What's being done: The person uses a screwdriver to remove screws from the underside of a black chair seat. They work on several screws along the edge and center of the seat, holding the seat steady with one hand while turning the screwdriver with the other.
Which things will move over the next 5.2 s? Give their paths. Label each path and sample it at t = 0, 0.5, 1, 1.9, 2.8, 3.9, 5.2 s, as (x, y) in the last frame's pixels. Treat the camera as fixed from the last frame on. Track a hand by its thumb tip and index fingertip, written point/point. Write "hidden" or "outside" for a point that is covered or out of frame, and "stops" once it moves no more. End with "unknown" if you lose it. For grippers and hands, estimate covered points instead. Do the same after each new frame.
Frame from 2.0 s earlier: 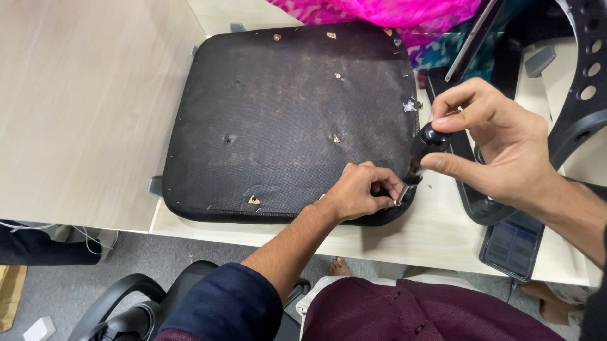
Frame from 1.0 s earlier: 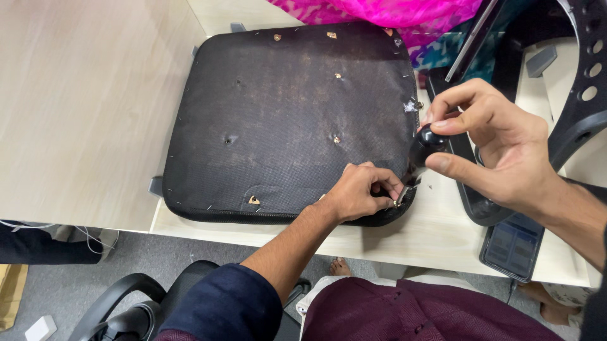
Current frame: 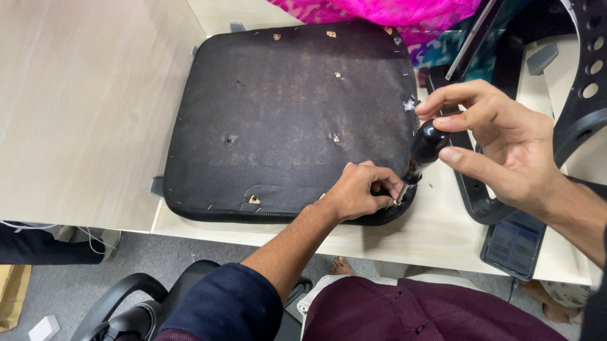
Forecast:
right hand: (443, 157)/(443, 134) (445, 158)/(444, 134) (443, 160)/(440, 136) (441, 160)/(437, 136) (436, 161)/(427, 136) (427, 159)/(418, 129) (441, 154)/(432, 131)

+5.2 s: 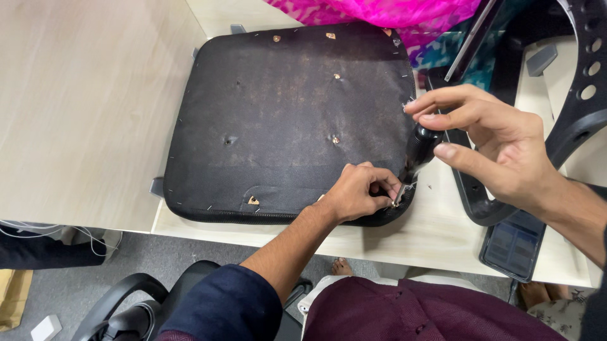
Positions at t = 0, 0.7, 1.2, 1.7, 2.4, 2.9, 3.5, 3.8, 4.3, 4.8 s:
right hand: (440, 154)/(430, 132) (427, 158)/(426, 128) (430, 159)/(424, 134) (438, 157)/(427, 135) (426, 161)/(425, 134) (423, 162)/(422, 135) (430, 160)/(421, 137) (422, 157)/(411, 131) (423, 156)/(421, 130) (425, 154)/(421, 129)

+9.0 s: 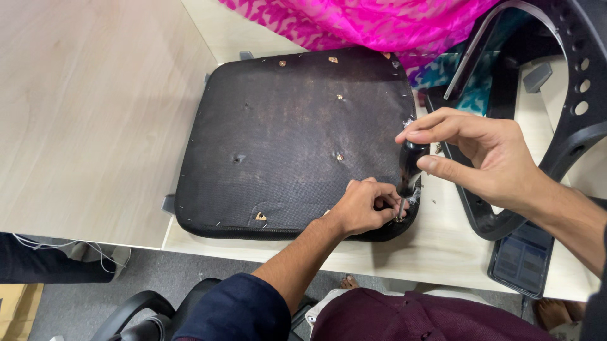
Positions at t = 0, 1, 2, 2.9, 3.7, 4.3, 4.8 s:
right hand: (423, 168)/(412, 146) (420, 174)/(413, 155) (415, 175)/(415, 150) (422, 173)/(414, 150) (412, 177)/(415, 155) (413, 175)/(413, 151) (423, 167)/(417, 144)

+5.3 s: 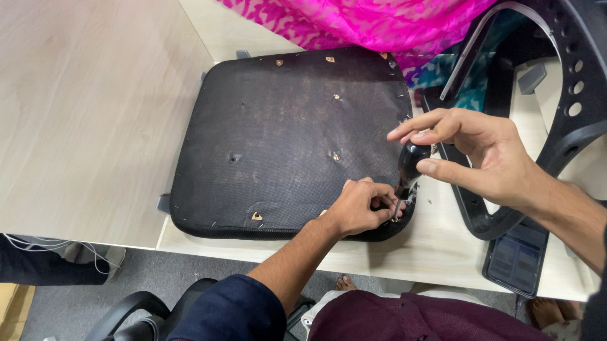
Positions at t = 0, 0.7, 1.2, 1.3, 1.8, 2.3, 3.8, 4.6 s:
left hand: (392, 211)/(395, 209) (390, 213)/(397, 208) (393, 215)/(398, 208) (391, 216)/(398, 211) (392, 216)/(396, 211) (393, 219)/(395, 214) (393, 222)/(394, 214) (396, 224)/(399, 213)
right hand: (425, 171)/(421, 151) (420, 169)/(414, 147) (416, 173)/(417, 146) (421, 172)/(416, 146) (419, 174)/(414, 151) (418, 172)/(418, 150) (415, 169)/(418, 143) (409, 167)/(417, 140)

